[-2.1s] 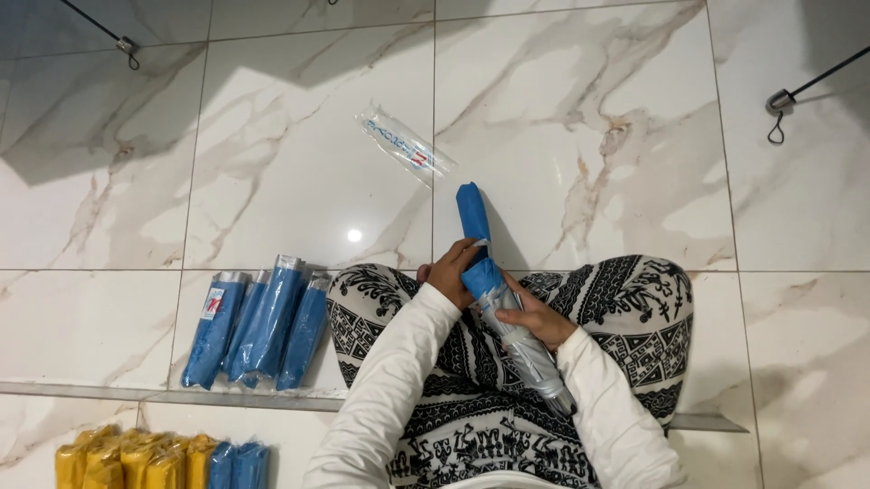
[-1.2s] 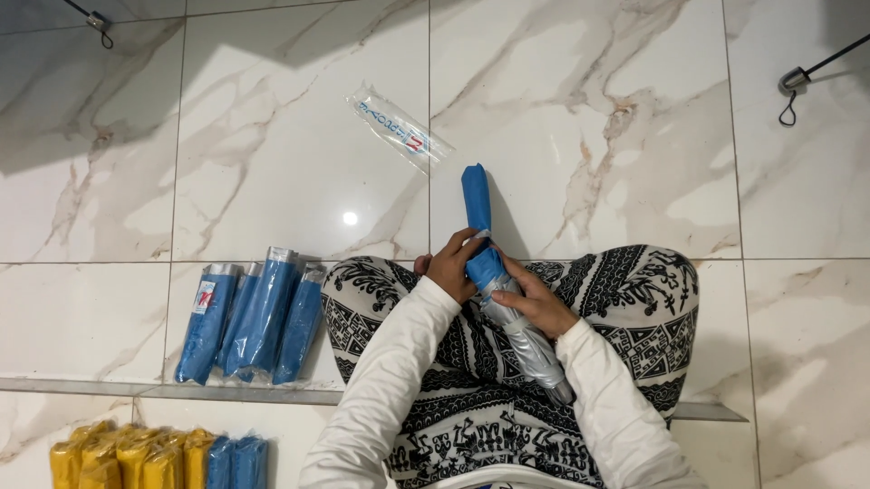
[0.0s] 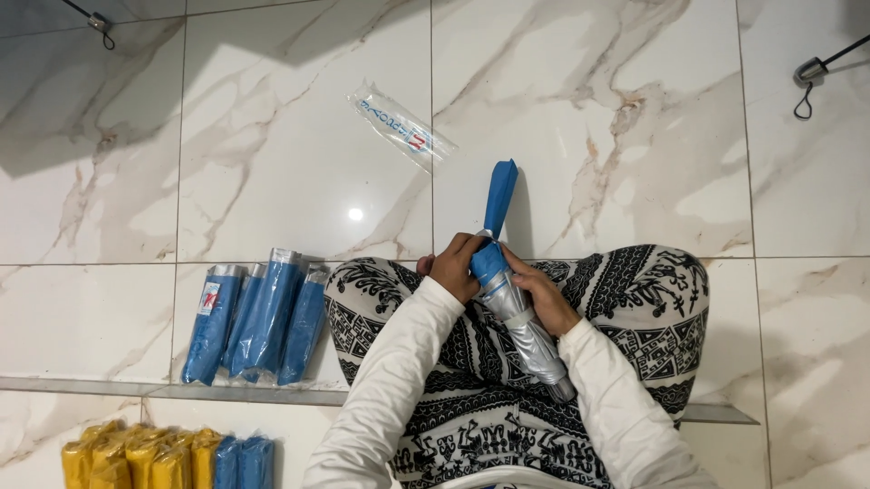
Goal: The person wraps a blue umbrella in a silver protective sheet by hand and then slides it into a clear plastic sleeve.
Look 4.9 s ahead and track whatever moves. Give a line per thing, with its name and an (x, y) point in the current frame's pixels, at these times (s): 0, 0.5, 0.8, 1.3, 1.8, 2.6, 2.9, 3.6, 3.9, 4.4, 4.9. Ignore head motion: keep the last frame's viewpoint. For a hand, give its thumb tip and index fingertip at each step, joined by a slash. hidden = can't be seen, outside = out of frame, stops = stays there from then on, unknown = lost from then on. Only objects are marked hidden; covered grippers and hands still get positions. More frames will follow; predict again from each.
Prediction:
right hand: (508, 279)/(492, 243) (504, 280)/(497, 243) (506, 278)/(502, 242) (507, 277)/(503, 242) (507, 277)/(504, 243) (508, 276)/(507, 242) stops

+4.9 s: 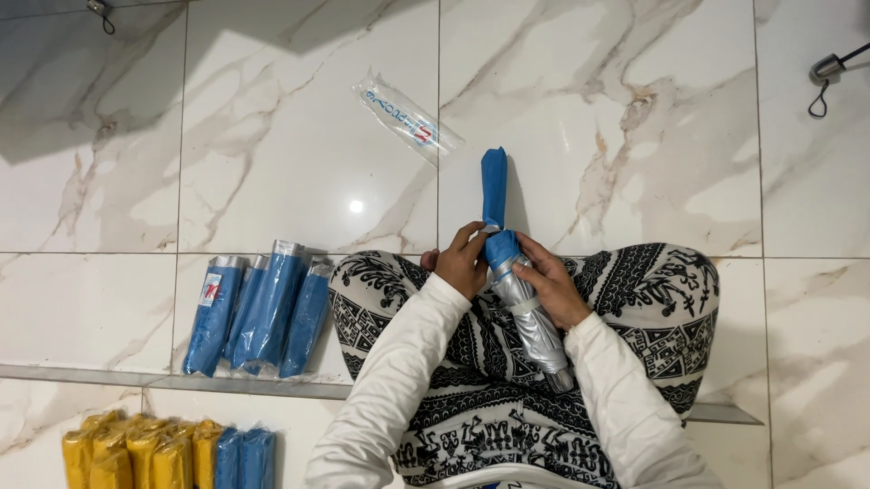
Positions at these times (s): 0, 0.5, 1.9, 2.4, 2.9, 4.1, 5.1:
blue fabric umbrella cover: (495, 187) (494, 186) (485, 187) (464, 200) (465, 204) (476, 198) (499, 163)
right hand: (512, 268)/(514, 233) (512, 268)/(514, 232) (508, 265)/(509, 229) (505, 268)/(503, 236) (505, 270)/(503, 237) (500, 276)/(514, 236) (501, 274)/(501, 244)

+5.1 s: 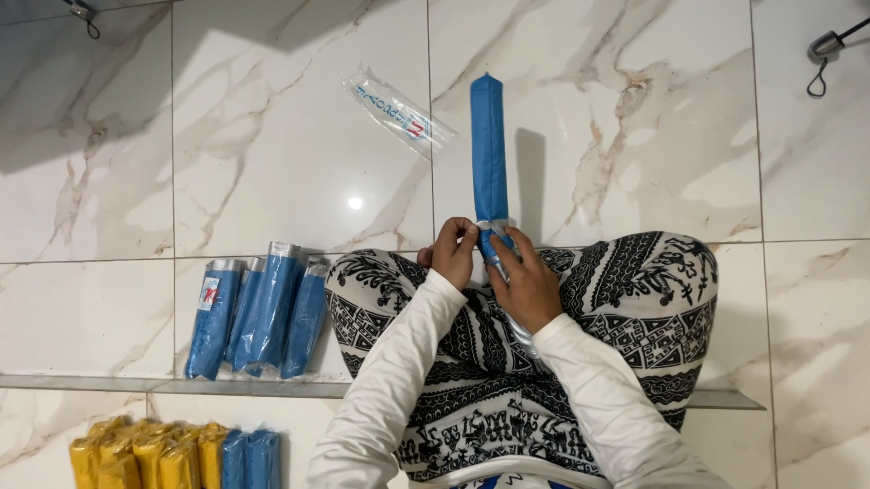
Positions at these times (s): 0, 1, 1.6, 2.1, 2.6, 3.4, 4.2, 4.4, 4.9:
folded silver umbrella with blue tip: (508, 296) (523, 314) (535, 311) (534, 313) (540, 314) stops
blue fabric umbrella cover: (488, 152) (543, 211) (505, 180) (498, 190) (495, 184) (493, 193) (488, 187) (504, 182) (544, 181)
left hand: (472, 229)/(474, 231) (486, 220)/(490, 223) (485, 232)/(491, 220) (490, 235)/(495, 232) (498, 242)/(507, 235) (492, 240)/(497, 236) (499, 243)/(502, 244) (496, 241)/(503, 238) (492, 252)/(494, 249)
right hand: (493, 266)/(492, 236) (496, 280)/(496, 246) (508, 277)/(510, 243) (507, 277)/(507, 246) (517, 272)/(513, 237) (523, 274)/(516, 237) (517, 278)/(509, 240) (519, 275)/(513, 240) (524, 272)/(519, 238)

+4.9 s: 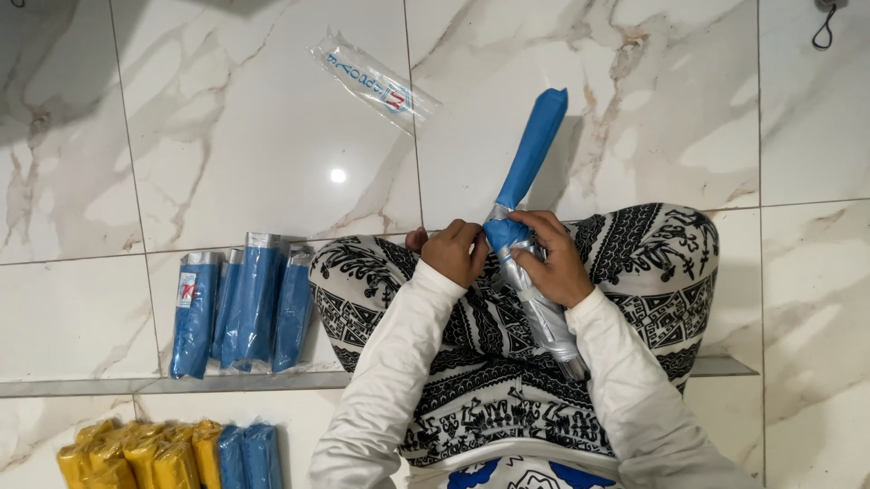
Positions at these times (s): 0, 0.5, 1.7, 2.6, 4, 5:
folded silver umbrella with blue tip: (536, 299) (537, 300) (524, 303) (522, 302) (500, 278) (500, 259)
blue fabric umbrella cover: (531, 152) (525, 166) (491, 171) (493, 164) (443, 151) (445, 139)
left hand: (478, 232)/(480, 229) (485, 232)/(491, 212) (483, 225)/(480, 225) (463, 203)/(463, 208) (471, 206)/(449, 198) (499, 204)/(490, 201)
right hand: (513, 253)/(507, 217) (516, 257)/(508, 216) (507, 255)/(500, 219) (506, 256)/(500, 226) (476, 280)/(497, 233) (495, 277)/(511, 234)

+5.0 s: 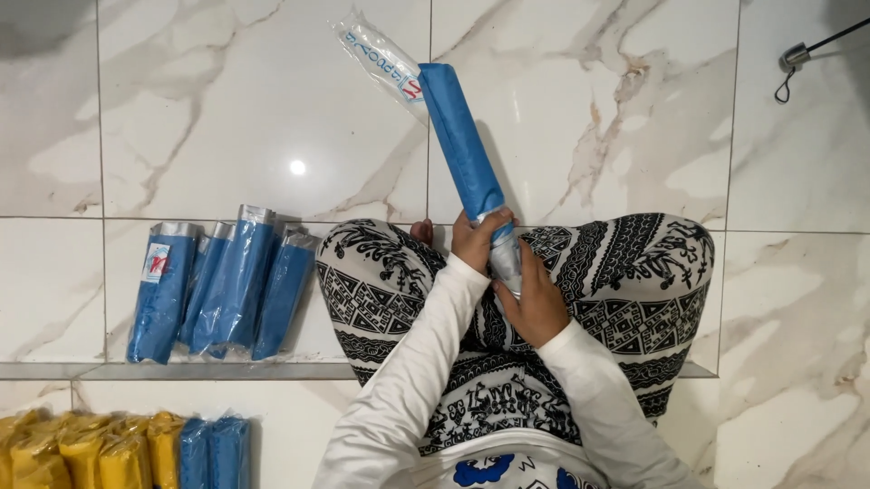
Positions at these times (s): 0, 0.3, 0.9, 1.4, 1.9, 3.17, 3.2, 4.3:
folded silver umbrella with blue tip: (504, 265) (518, 284) (495, 266) stops
blue fabric umbrella cover: (461, 141) (478, 140) (412, 157) (418, 157) (443, 150) (457, 160) (454, 160) (451, 164)
left hand: (508, 210)/(496, 208) (516, 219)/(511, 210) (478, 212)/(466, 205) (472, 216)/(464, 211) (489, 218)/(478, 211) (508, 229)/(494, 220) (508, 228)/(494, 220) (494, 222)/(479, 215)
right hand: (498, 283)/(518, 240) (504, 288)/(514, 243) (488, 297)/(506, 249) (489, 295)/(499, 256) (491, 288)/(493, 256) (485, 281)/(506, 250) (487, 280)/(506, 250) (485, 292)/(499, 255)

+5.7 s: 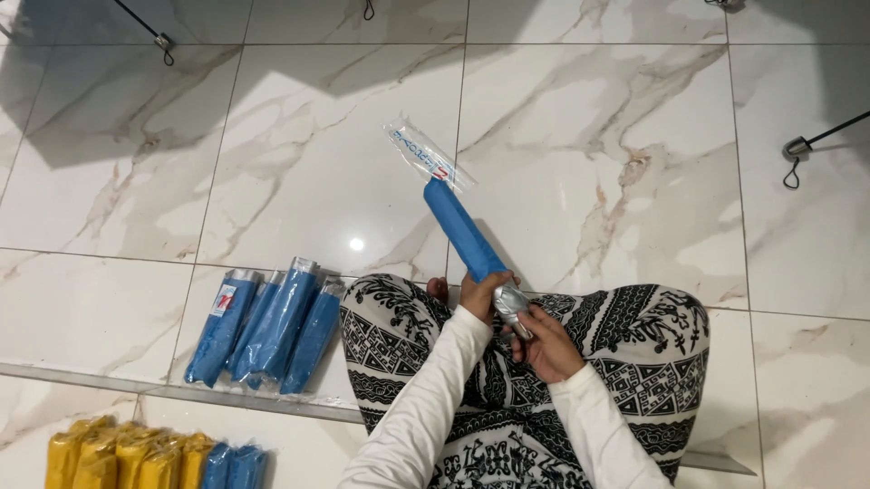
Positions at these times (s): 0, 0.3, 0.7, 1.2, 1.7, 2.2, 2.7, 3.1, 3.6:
blue fabric umbrella cover: (465, 231) (451, 232) (464, 233) (471, 232) (489, 236) (486, 239) (500, 244) (543, 266) (541, 271)
left hand: (509, 273)/(495, 265) (498, 270)/(485, 265) (509, 275)/(492, 267) (517, 273)/(498, 266) (533, 285)/(513, 276) (529, 277)/(509, 270) (531, 284)/(511, 275) (554, 321)/(533, 297) (541, 318)/(524, 269)
right hand: (517, 315)/(514, 307) (496, 321)/(513, 302) (509, 312)/(512, 306) (511, 308)/(512, 304) (539, 296)/(526, 306) (512, 307)/(529, 294) (527, 292)/(530, 292) (540, 274)/(542, 274) (533, 280)/(541, 278)

